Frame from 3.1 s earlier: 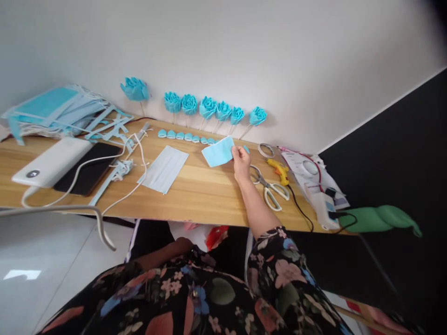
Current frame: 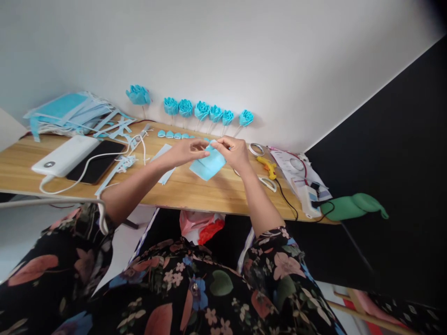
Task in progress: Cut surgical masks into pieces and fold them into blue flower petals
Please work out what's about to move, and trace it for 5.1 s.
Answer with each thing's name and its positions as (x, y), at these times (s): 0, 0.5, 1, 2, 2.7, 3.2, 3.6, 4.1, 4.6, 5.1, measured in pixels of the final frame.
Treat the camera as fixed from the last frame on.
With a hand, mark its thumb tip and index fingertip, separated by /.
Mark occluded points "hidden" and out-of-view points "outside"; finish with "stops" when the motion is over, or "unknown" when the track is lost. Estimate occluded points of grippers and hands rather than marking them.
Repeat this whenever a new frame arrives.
blue surgical mask piece: (208, 164) (205, 132) (199, 134) (211, 152) (217, 153) (203, 161) (202, 142) (201, 143) (200, 154) (205, 156)
left hand: (210, 155)/(210, 150) (207, 124)/(204, 129) (197, 126)/(195, 128) (212, 151)/(208, 155) (212, 158)/(206, 159) (212, 148)/(211, 151) (202, 130)/(201, 135) (198, 133)/(196, 138) (207, 141)/(204, 142) (209, 151)/(208, 146)
right hand: (211, 143)/(214, 150) (209, 140)/(207, 140) (193, 151)/(200, 159) (222, 136)/(220, 143) (230, 136)/(227, 142) (208, 144)/(208, 145) (201, 151)/(203, 152) (192, 158)/(200, 163) (211, 140)/(211, 151) (212, 141)/(212, 146)

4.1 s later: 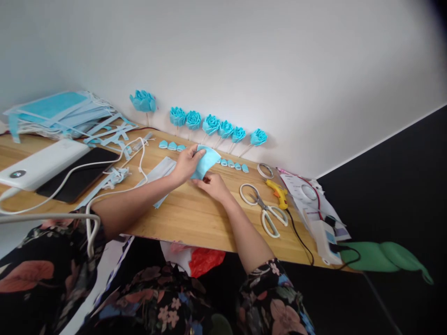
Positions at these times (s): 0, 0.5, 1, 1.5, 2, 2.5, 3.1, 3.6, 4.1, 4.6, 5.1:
blue surgical mask piece: (206, 161) (204, 174) (209, 177) (223, 170) (225, 170) (224, 171) (224, 171) (208, 182) (206, 157) (202, 158) (206, 170)
left hand: (205, 150)/(201, 156) (214, 161)/(211, 161) (215, 171)/(214, 165) (216, 172)/(207, 176) (216, 176)/(207, 177) (217, 177)/(210, 178) (216, 177)/(211, 177) (219, 169)/(216, 169) (206, 147)/(204, 149) (200, 146)/(198, 151) (207, 157)/(205, 162)
right hand: (194, 178)/(202, 183) (219, 160)/(217, 171) (219, 161)/(219, 166) (241, 155)/(238, 160) (242, 156)/(240, 161) (242, 156)/(239, 162) (242, 155)/(239, 161) (218, 163)/(217, 165) (204, 171)/(208, 176) (193, 177)/(200, 186) (220, 158)/(216, 166)

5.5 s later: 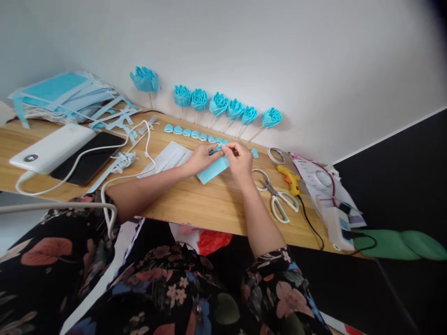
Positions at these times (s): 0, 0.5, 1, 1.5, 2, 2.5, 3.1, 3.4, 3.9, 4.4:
blue surgical mask piece: (213, 167) (232, 151) (228, 150) (219, 152) (225, 156) (227, 148) (226, 147) (225, 147) (223, 148) (226, 154)
left hand: (223, 151)/(221, 156) (222, 148)/(213, 153) (217, 145)/(216, 137) (222, 145)/(225, 147) (226, 149)/(223, 154) (214, 139)/(210, 145) (212, 135)/(210, 141) (212, 136)/(209, 141) (208, 136)/(208, 138) (223, 162)/(231, 146)
right hand: (224, 145)/(224, 150) (254, 137)/(251, 144) (246, 137)/(243, 145) (247, 135)/(235, 138) (240, 139)/(238, 148) (248, 137)/(246, 149) (247, 137)/(245, 150) (247, 137)/(244, 149) (243, 139)/(241, 135) (238, 138)/(235, 132)

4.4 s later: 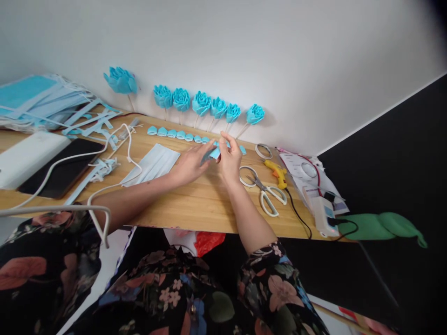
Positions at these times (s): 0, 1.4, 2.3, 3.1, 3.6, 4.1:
blue surgical mask piece: (212, 154) (214, 162) (200, 143) (197, 154) (201, 161) (202, 164)
left hand: (210, 161)/(217, 145) (213, 169)/(211, 166) (196, 131)/(196, 133) (198, 139)/(195, 144) (204, 147)/(201, 150) (210, 153)/(208, 155)
right hand: (222, 137)/(220, 131) (224, 139)/(224, 145) (200, 153)/(202, 149) (208, 145)/(205, 152) (213, 141)/(211, 150) (211, 143)/(212, 152)

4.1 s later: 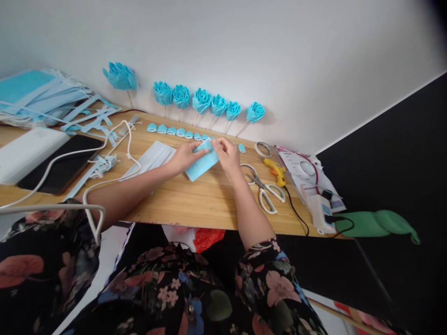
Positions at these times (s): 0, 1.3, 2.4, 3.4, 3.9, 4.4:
blue surgical mask piece: (203, 161) (217, 161) (197, 141) (199, 161) (216, 151) (219, 152)
left hand: (211, 150)/(208, 152) (214, 169)/(207, 171) (197, 127)/(194, 133) (209, 147)/(205, 149) (213, 158)/(210, 158) (214, 163)/(208, 164)
right hand: (211, 140)/(212, 150) (227, 139)/(226, 148) (191, 159)/(202, 166) (206, 145)/(208, 145) (232, 133)/(232, 140) (234, 134)/(232, 142)

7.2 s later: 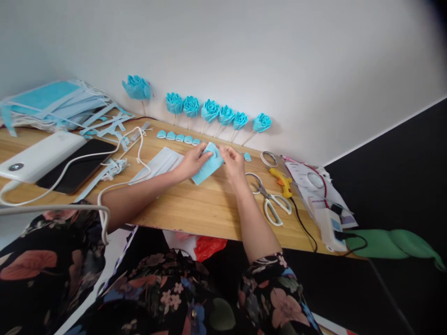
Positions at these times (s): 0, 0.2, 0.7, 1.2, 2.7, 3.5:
blue surgical mask piece: (208, 164) (215, 161) (226, 159) (224, 161) (202, 152) (214, 161)
left hand: (212, 151)/(208, 154) (217, 159)/(213, 159) (220, 168)/(212, 170) (219, 173)/(213, 173) (206, 137)/(203, 143) (218, 159)/(215, 159)
right hand: (221, 146)/(217, 149) (228, 144)/(227, 151) (244, 141)/(241, 148) (240, 143)/(237, 148) (207, 158)/(206, 165) (224, 147)/(223, 150)

